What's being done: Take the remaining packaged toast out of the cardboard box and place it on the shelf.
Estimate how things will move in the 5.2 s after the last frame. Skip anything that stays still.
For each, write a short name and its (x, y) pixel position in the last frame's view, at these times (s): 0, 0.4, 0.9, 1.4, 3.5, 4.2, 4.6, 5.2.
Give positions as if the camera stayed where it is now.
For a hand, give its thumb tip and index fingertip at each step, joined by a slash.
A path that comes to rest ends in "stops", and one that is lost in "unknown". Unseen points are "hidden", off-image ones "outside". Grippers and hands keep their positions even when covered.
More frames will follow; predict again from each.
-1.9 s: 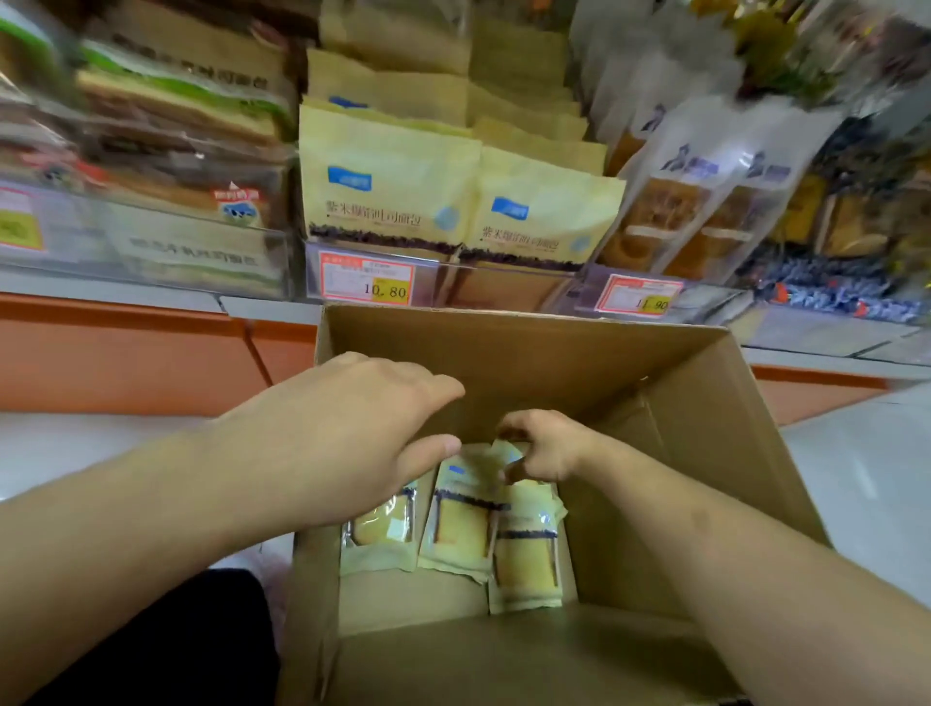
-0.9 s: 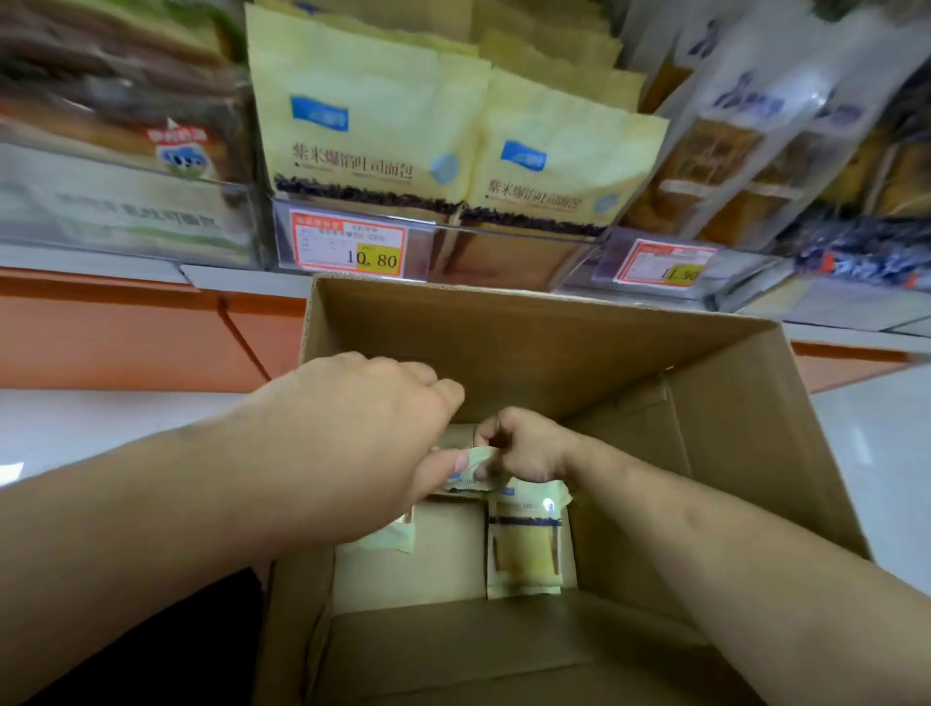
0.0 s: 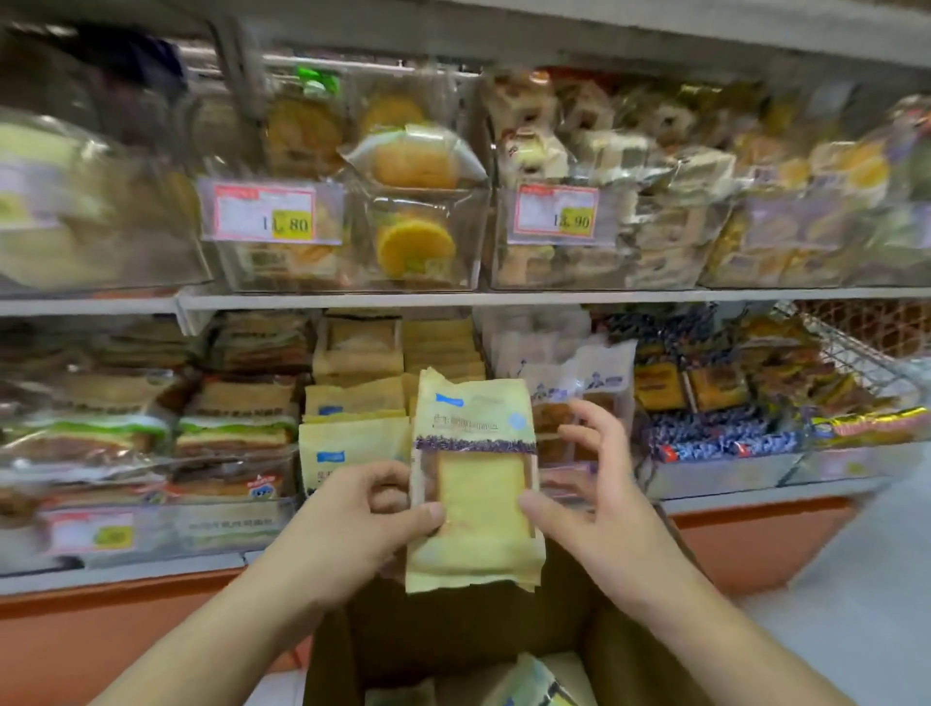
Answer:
yellow packaged toast: (474, 483) (450, 379) (421, 333) (431, 325) hidden (440, 340) (440, 340) hidden
yellow packaged toast: hidden hidden hidden hidden outside (587, 576) (480, 469) (438, 360)
left hand: (441, 514)/(442, 497) (433, 386)/(431, 391) (414, 341)/(413, 307) (417, 337)/(415, 324) outside (590, 518)/(595, 511) (440, 425)/(393, 361) (418, 416)/(421, 397)
right hand: (515, 499)/(561, 403) (462, 439)/(463, 364) (449, 364)/(442, 323) (424, 348)/(421, 327) (672, 568)/(685, 563) (644, 616)/(591, 529) (502, 493)/(506, 454) (443, 394)/(459, 344)

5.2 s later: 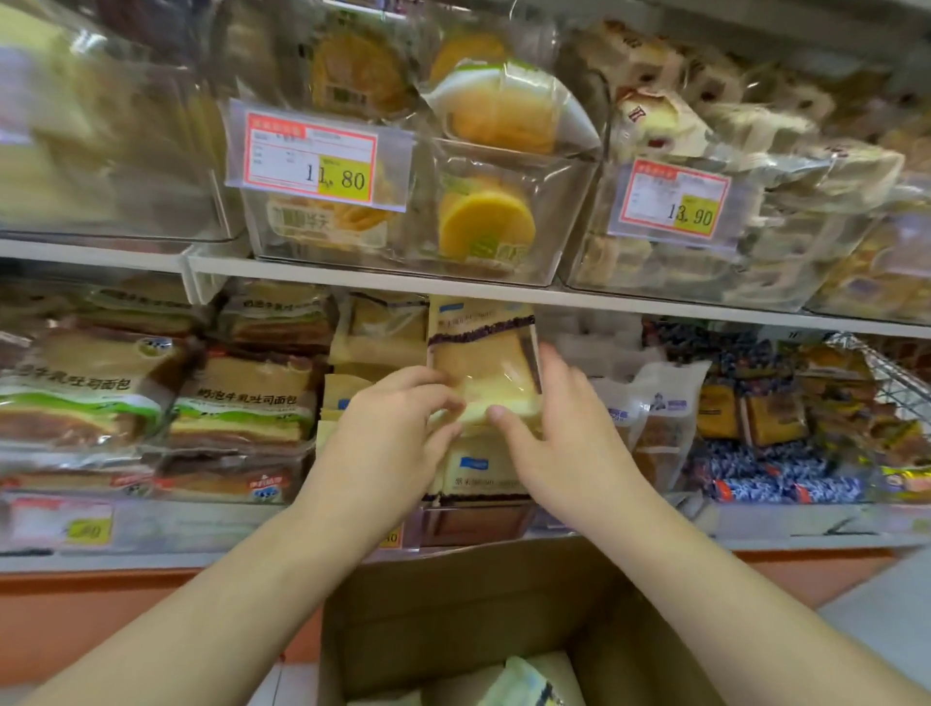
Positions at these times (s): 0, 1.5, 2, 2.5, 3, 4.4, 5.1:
yellow packaged toast: outside outside outside outside (526, 666) (391, 350) (370, 350)
left hand: (460, 428)/(464, 404) outside/(406, 633) outside/(376, 657) outside/(376, 655) (510, 648)/(476, 518) (375, 403)/(387, 353) (539, 484)/(534, 416)
right hand: (491, 403)/(513, 345) outside/(456, 689) outside outside/(446, 702) (577, 623)/(599, 610) (395, 413)/(408, 343) (720, 557)/(735, 480)

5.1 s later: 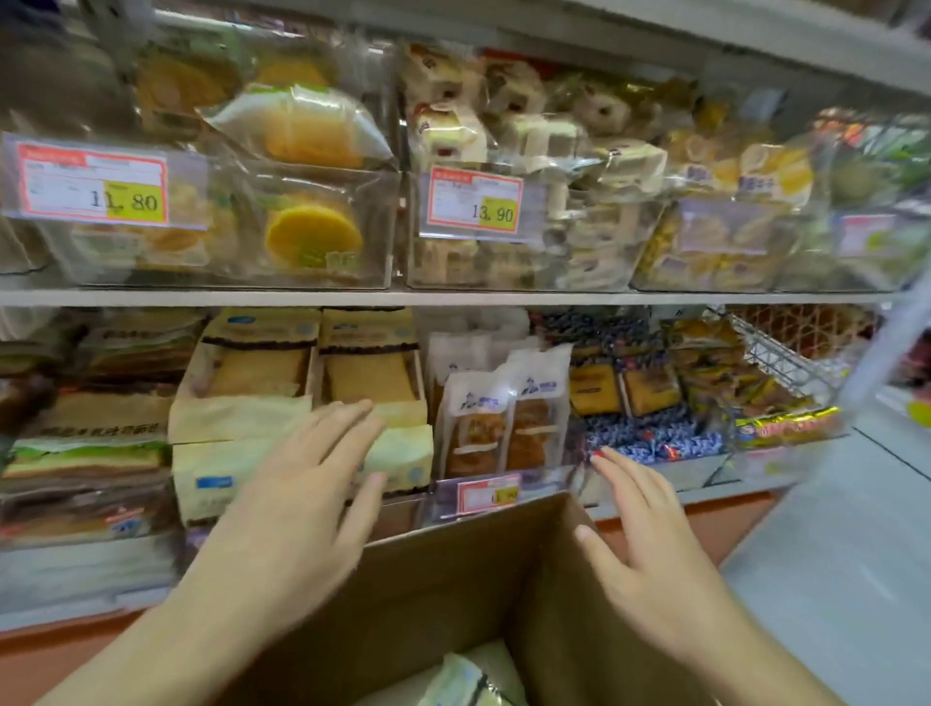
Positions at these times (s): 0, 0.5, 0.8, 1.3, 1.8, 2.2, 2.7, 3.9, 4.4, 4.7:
yellow packaged toast: (465, 687) (465, 687) (465, 687) outside outside (513, 635) (425, 574) (360, 366) (358, 364) (368, 372)
left hand: (386, 475)/(388, 412) (488, 661)/(485, 620) outside/(468, 657) outside (509, 705)/(499, 669) (522, 613)/(518, 573) (377, 491)/(329, 446) (358, 416)/(342, 368) (339, 418)/(334, 362) (355, 420)/(350, 371)
right hand: (575, 519)/(589, 448) (603, 601)/(602, 515) (593, 606)/(600, 516) (586, 598)/(595, 525) (587, 603)/(594, 535) (563, 642)/(530, 530) (482, 593)/(471, 546) (379, 414)/(395, 364) (381, 404)/(381, 354) (451, 408)/(446, 334)

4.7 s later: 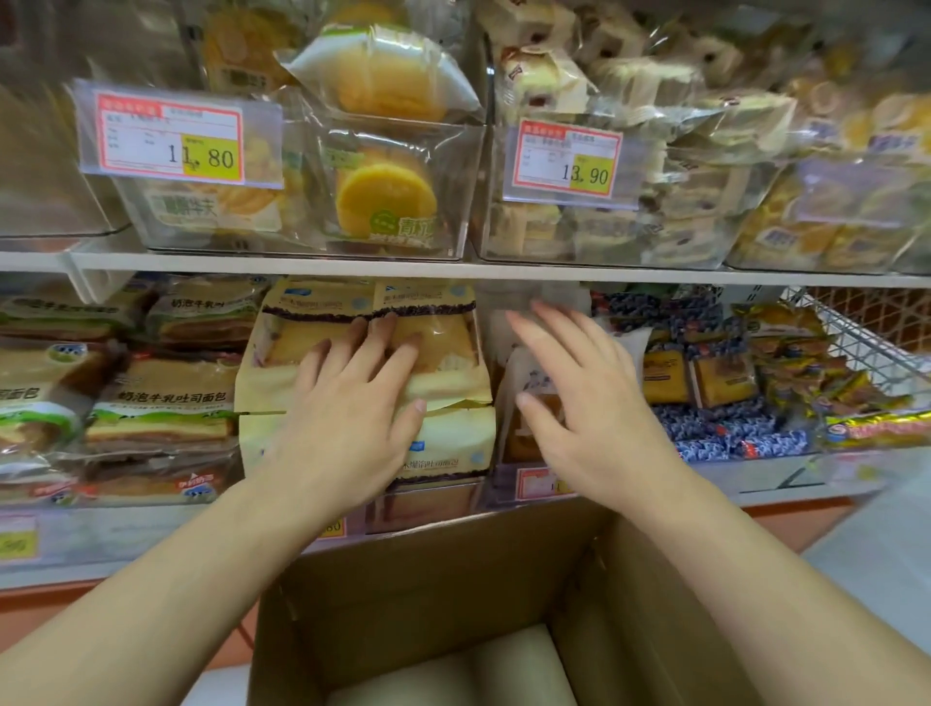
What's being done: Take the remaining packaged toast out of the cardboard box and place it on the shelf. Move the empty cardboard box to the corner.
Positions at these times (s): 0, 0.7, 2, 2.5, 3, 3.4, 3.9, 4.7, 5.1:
open brown cardboard box: (465, 626) (465, 626) (519, 641) (777, 649) outside outside outside hidden hidden
left hand: (420, 399)/(413, 347) (526, 408)/(535, 354) outside/(371, 604) outside/(824, 538) outside outside unknown
right hand: (520, 391)/(518, 312) (611, 396)/(612, 346) outside/(789, 598) outside outside outside unknown

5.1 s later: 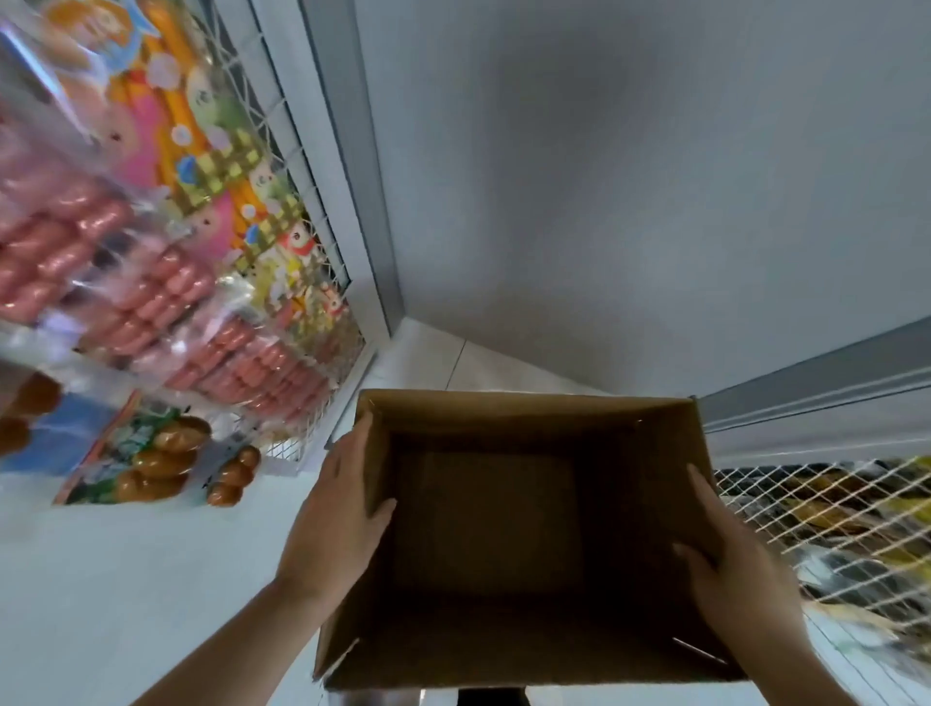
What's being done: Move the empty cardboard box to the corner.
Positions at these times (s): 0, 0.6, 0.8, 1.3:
open brown cardboard box: (516, 531) (498, 367) (486, 350) (471, 331)
left hand: (398, 495)/(369, 409) (434, 339)/(420, 271) (433, 324)/(419, 260) (421, 301)/(390, 241)
right hand: (675, 554)/(695, 458) (583, 411)/(600, 354) (559, 394)/(581, 344) (524, 373)/(556, 326)

